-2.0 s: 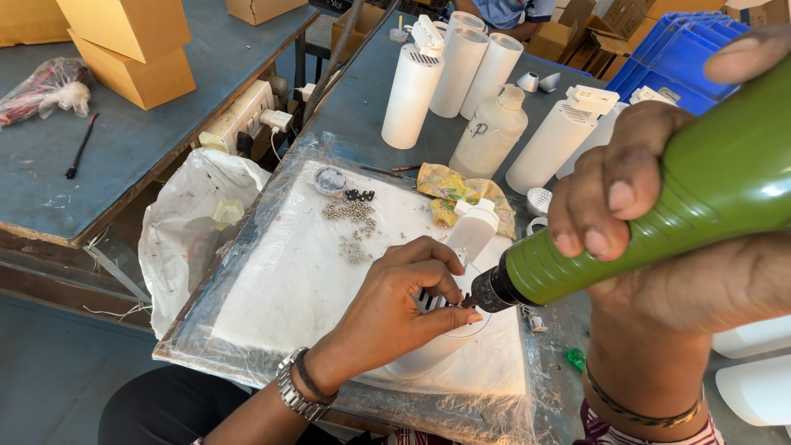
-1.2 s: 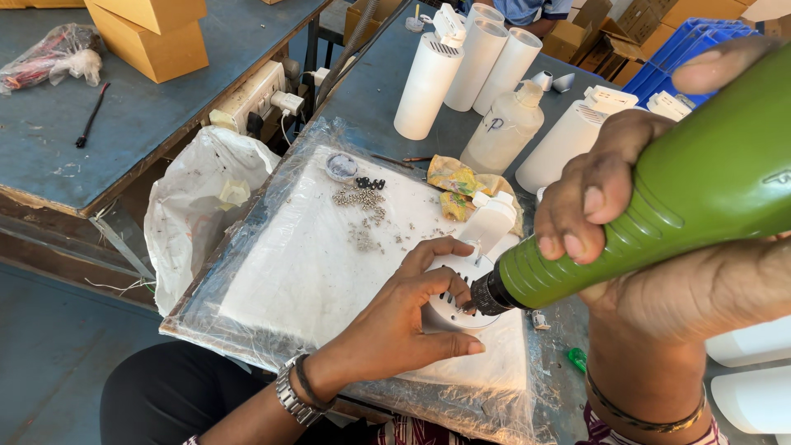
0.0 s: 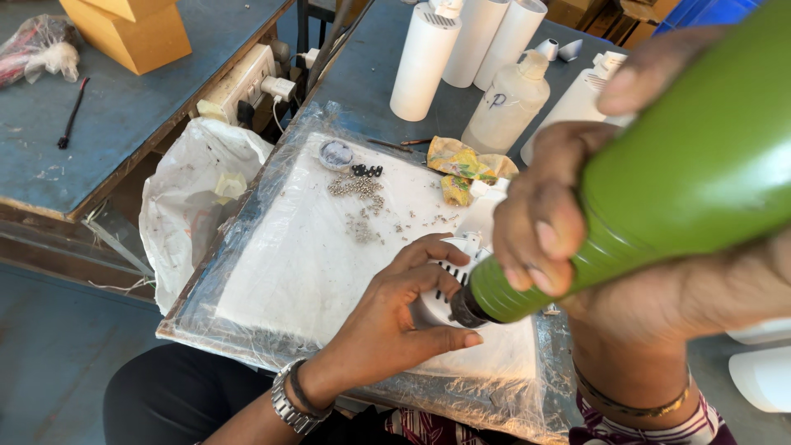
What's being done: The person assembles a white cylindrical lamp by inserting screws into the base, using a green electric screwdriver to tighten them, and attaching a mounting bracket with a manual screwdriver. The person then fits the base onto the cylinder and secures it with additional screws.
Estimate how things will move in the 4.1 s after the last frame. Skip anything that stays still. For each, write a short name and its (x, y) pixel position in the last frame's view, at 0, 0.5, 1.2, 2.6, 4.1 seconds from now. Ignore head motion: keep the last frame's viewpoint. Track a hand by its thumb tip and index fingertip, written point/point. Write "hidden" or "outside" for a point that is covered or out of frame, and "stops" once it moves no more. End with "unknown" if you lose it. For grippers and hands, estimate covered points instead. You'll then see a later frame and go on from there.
green electric screwdriver: (661, 192) (662, 162) (643, 147) (657, 82) (588, 34)
left hand: (468, 340)/(449, 309) (382, 237)/(386, 236) (412, 254)/(408, 247) (460, 247)/(440, 243) (475, 279)/(445, 245)
right hand: outside/(615, 130) (707, 166)/(654, 129) (666, 159)/(613, 123) (693, 80)/(608, 81) (667, 31)/(554, 8)

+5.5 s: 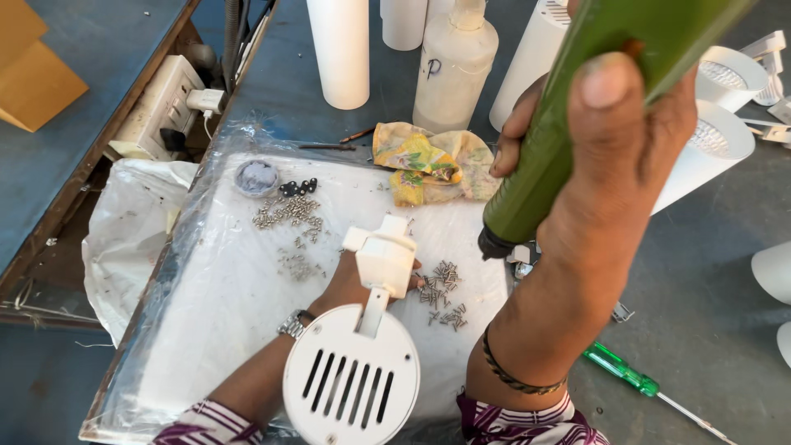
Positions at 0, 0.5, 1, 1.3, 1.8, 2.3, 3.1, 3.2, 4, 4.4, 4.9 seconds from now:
green electric screwdriver: (575, 105) (650, 149) (734, 274) (751, 191) (717, 182) (585, 72) (649, 30) (592, 32) hidden hidden hidden
assembled white cylindrical lamp with vented cap: (355, 371) (355, 371) (368, 350) (360, 369) (367, 375) (375, 377) (354, 381) (339, 396) (305, 436) (347, 415) (320, 438)
left hand: (407, 272)/(406, 259) (368, 240)/(354, 241) (433, 320)/(407, 312) (458, 334)/(429, 325) (464, 349)/(434, 297) (455, 341)/(427, 276) (453, 341)/(412, 305) (447, 353)/(400, 296) (449, 336)/(385, 225) (443, 314)/(373, 209) (435, 319)/(375, 221)
right hand: (601, 104)/(584, 52) (762, 180)/(641, 73) outside/(763, 97) unknown

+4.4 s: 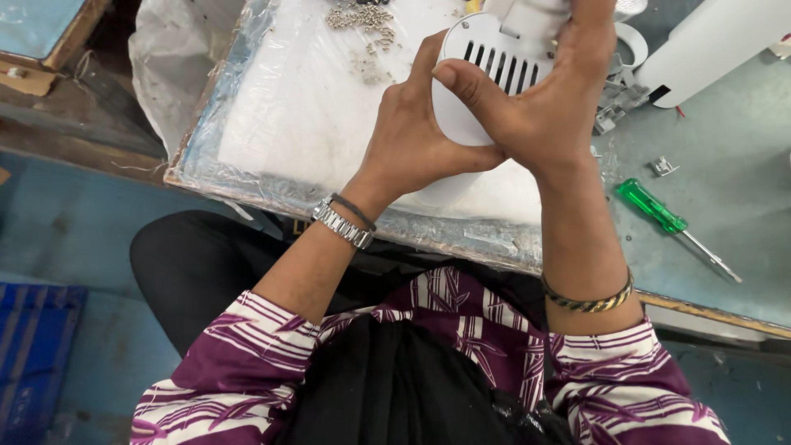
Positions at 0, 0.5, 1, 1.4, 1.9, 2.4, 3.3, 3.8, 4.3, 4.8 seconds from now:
assembled white cylindrical lamp with vented cap: (488, 99) (475, 95) (508, 113) outside outside outside stops
white notched cylinder housing: (717, 47) (717, 47) (717, 47) (717, 47) (717, 47) (757, 28) (385, 156) (387, 154) (424, 104) (465, 83)
left hand: (501, 153)/(452, 27) (491, 159)/(450, 44) (403, 134)/(414, 118) (400, 166)/(403, 154) (391, 190)/(403, 182) (411, 182)/(422, 198) (386, 163)/(317, 97) (346, 122)/(298, 73) (417, 24)/outside outside
right hand: (446, 77)/outside (478, 77)/(523, 16) (436, 181)/(534, 117) (773, 128)/outside outside (697, 8)/outside (408, 213)/(433, 114) (454, 225)/(500, 151) (448, 208)/(463, 180) (458, 185)/(460, 169)

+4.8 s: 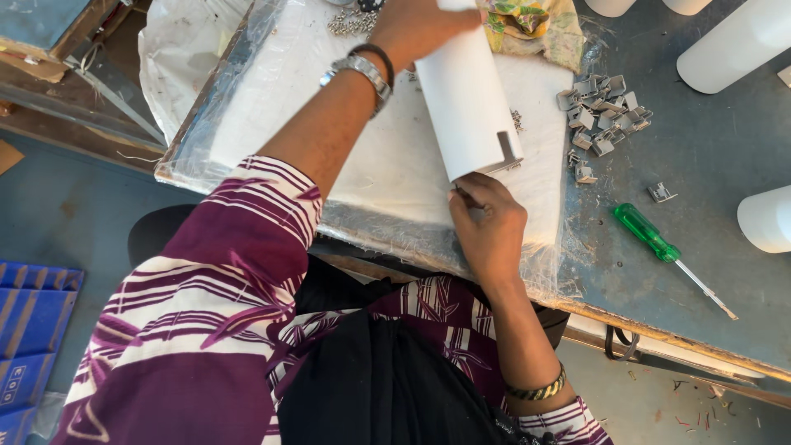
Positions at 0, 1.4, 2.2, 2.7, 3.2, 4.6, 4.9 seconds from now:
white notched cylinder housing: (467, 93) (467, 78) (447, 127) (385, 181) (401, 174) (474, 120) (473, 119)
white vented base with bracket and wired driver: outside outside outside outside outside (562, 219) (560, 221)
left hand: (511, 8)/(475, 4) (460, 174)/(473, 163) (434, 220)/(441, 213) (410, 237)/(411, 225) (411, 229)/(412, 215) (461, 223)/(463, 220) (466, 225)/(466, 220)
right hand: (453, 194)/(456, 178) (481, 171)/(483, 163) (632, 176)/(636, 163) (787, 59)/outside outside (474, 276)/(515, 233) (481, 296)/(513, 225)

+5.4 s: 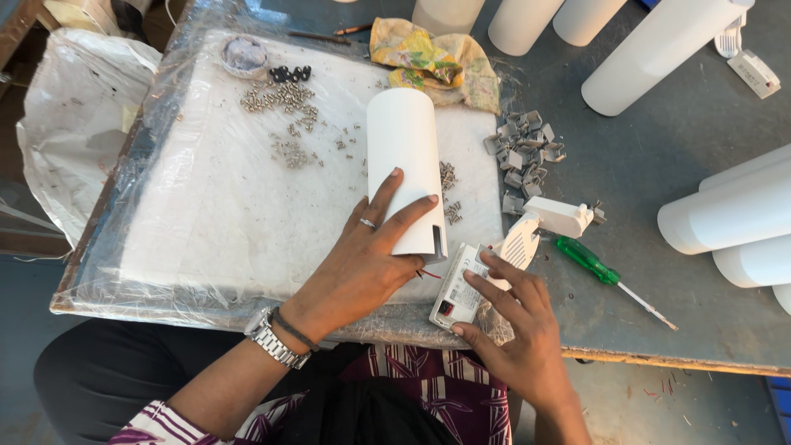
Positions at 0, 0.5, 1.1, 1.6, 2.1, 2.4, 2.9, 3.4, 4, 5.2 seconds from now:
white notched cylinder housing: (405, 171) (403, 171) (408, 173) (408, 171) (393, 180) (355, 216) (346, 222) (332, 214) stops
white vented base with bracket and wired driver: (504, 253) (514, 245) (514, 245) (510, 245) (513, 238) (513, 238) (504, 244) stops
left hand: (420, 277)/(428, 266) (417, 272)/(422, 262) (418, 272)/(419, 269) (419, 277)/(419, 274) (433, 284)/(429, 283) (428, 297)/(421, 302) (429, 309)/(412, 310) (423, 295)/(405, 297) (408, 307)/(402, 307) (403, 306)/(401, 302)
right hand: (456, 329)/(469, 276) (431, 283)/(437, 266) (438, 274)/(446, 274) (445, 309)/(457, 266) (467, 231)/(457, 200) (456, 233)/(435, 202) (448, 331)/(446, 267) (431, 321)/(447, 257) (428, 330)/(438, 263) (422, 325)/(431, 263)

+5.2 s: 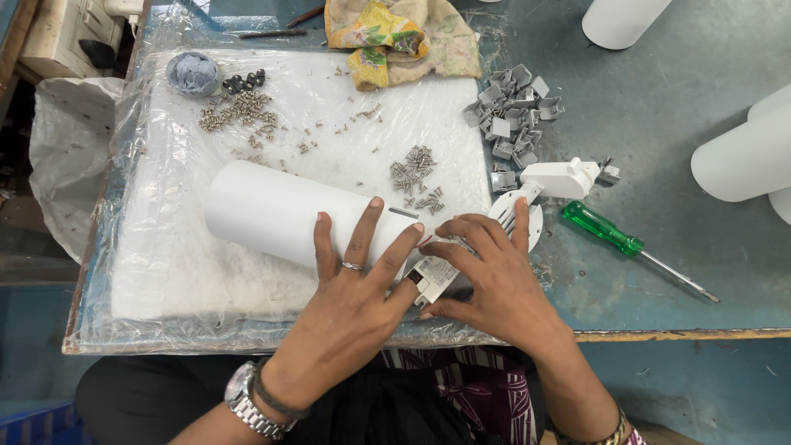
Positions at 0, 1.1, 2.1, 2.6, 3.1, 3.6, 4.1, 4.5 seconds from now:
left hand: (396, 303)/(394, 299) (392, 295)/(394, 291) (388, 293)/(403, 271) (389, 295)/(383, 296) (397, 291)/(389, 301) (404, 296)/(396, 297) (396, 293)/(392, 296) (401, 292)/(398, 293)
right hand: (423, 317)/(424, 252) (417, 319)/(421, 254) (398, 281)/(402, 272) (406, 294)/(407, 290) (434, 318)/(421, 237) (435, 308)/(428, 244) (436, 307)/(427, 246) (433, 311)/(424, 252)

